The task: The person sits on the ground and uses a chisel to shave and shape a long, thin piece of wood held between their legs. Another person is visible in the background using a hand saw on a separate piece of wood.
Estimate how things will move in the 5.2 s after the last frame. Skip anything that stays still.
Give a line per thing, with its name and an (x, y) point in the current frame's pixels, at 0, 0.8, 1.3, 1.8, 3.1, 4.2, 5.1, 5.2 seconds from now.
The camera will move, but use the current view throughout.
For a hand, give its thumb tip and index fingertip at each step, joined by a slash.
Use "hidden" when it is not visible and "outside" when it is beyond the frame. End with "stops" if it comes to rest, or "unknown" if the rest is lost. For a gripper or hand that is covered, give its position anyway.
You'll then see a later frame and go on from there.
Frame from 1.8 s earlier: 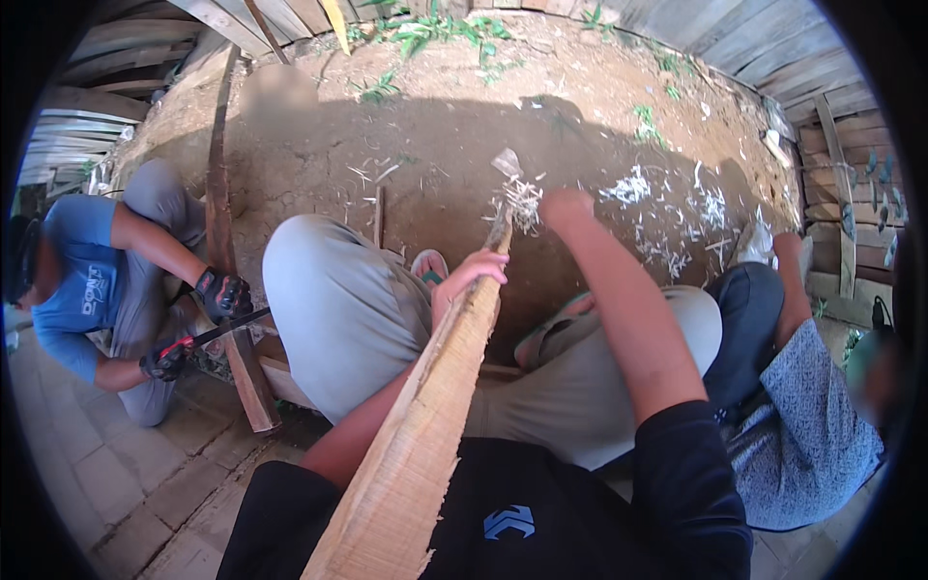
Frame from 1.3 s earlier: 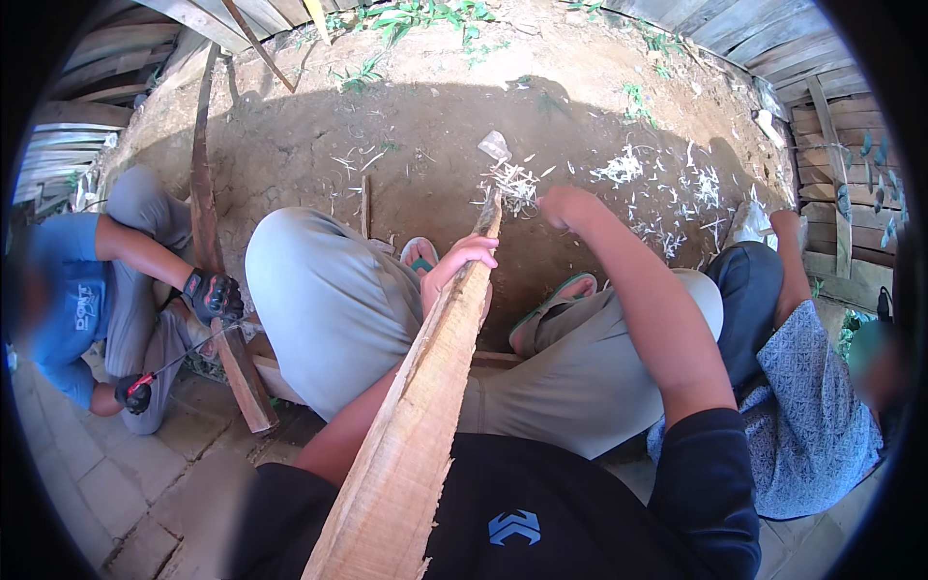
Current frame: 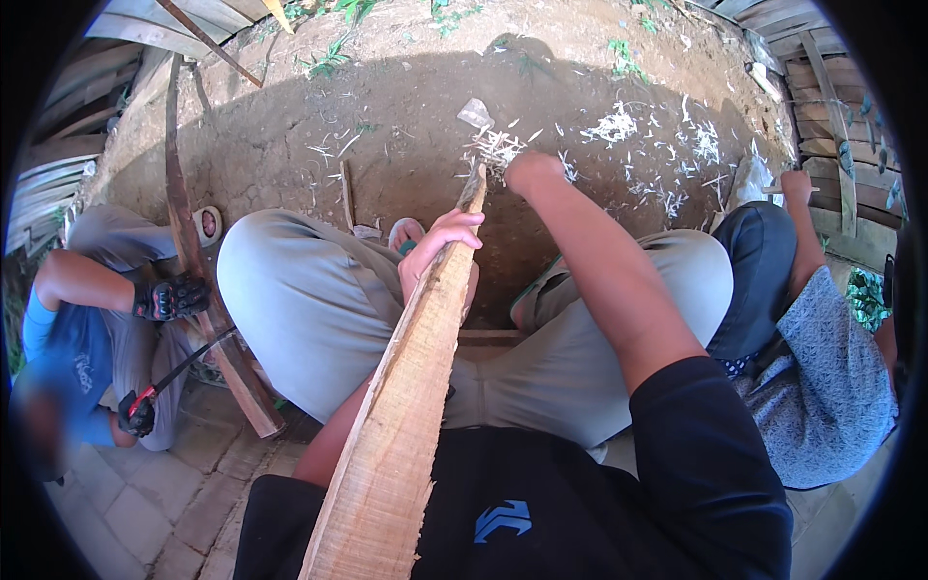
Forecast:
long pale rough-edged wooden plank: (410, 370) (406, 374) (415, 372) (386, 376) (374, 366) stops
left hand: (475, 271)/(474, 241) (474, 259)/(473, 240) (472, 260)/(472, 240) (449, 248)/(452, 237) (458, 250)/(461, 236) stops
right hand: (518, 182)/(521, 174) (516, 185)/(521, 175) (517, 174)/(521, 169) (526, 204)/(525, 211) (521, 191)/(521, 188) (512, 190)/(514, 189) stops

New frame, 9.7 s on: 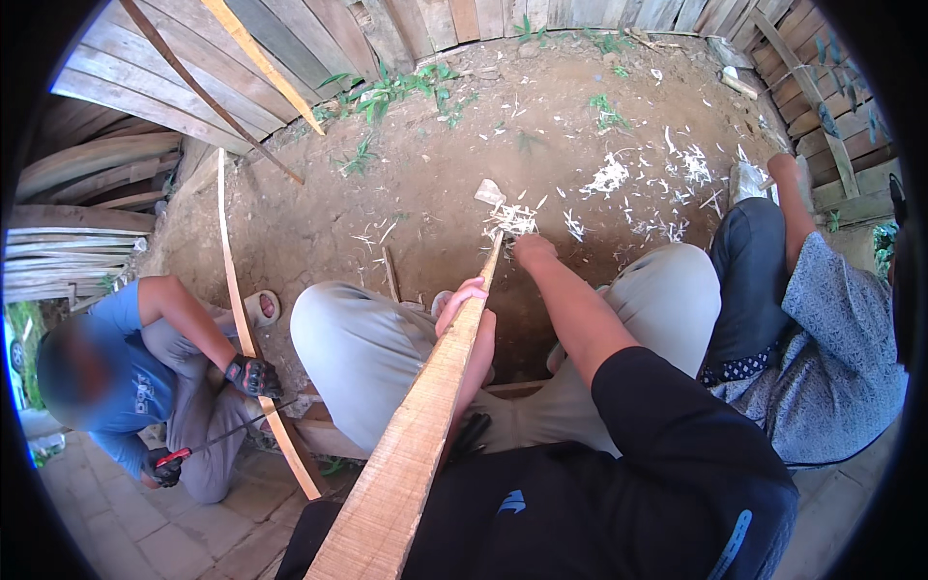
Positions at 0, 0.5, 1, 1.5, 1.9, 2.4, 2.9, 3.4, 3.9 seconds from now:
long pale rough-edged wooden plank: (425, 412) (423, 411) (422, 404) (419, 407) (419, 409) (423, 412) (444, 424) (440, 424) (448, 420)
right hand: (520, 242)/(525, 243) (539, 252)/(542, 261) (540, 264)/(537, 265) (530, 261)/(534, 258) (535, 260)/(536, 258) (541, 254)/(540, 252) (536, 261)/(539, 255) (534, 261)/(537, 252) (534, 251)/(537, 251)

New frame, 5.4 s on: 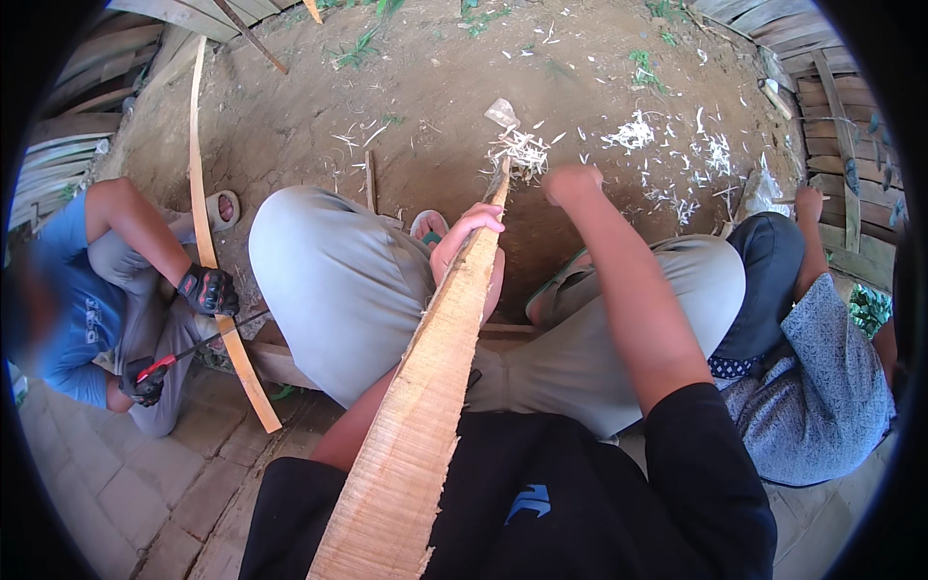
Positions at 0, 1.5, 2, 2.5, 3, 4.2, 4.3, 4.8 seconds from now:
long pale rough-edged wooden plank: (432, 371) (418, 364) (427, 371) (445, 368) (434, 366) (417, 367) (414, 365) (432, 365)
right hand: (560, 197)/(560, 194) (534, 187)/(540, 185) (543, 195)/(544, 188) (547, 184)/(548, 180) (559, 187)/(562, 195) (541, 190)/(544, 185) (541, 191)/(544, 185) (538, 181)/(538, 179)

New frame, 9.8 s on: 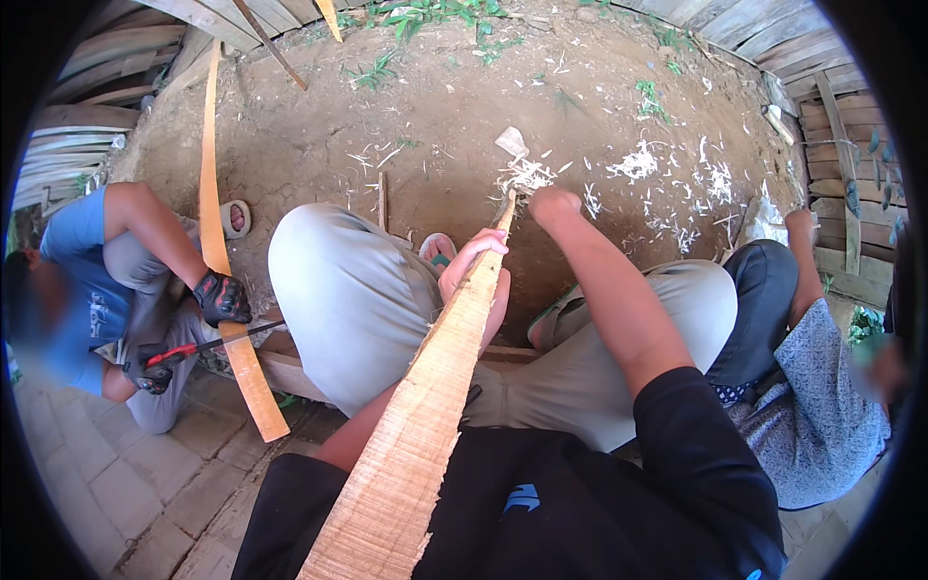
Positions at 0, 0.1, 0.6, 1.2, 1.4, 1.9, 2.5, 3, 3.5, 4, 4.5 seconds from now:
long pale rough-edged wooden plank: (432, 389) (433, 391) (440, 392) (444, 391) (446, 390) (431, 388) (423, 388) (430, 386) (420, 387) (407, 385) (415, 389)

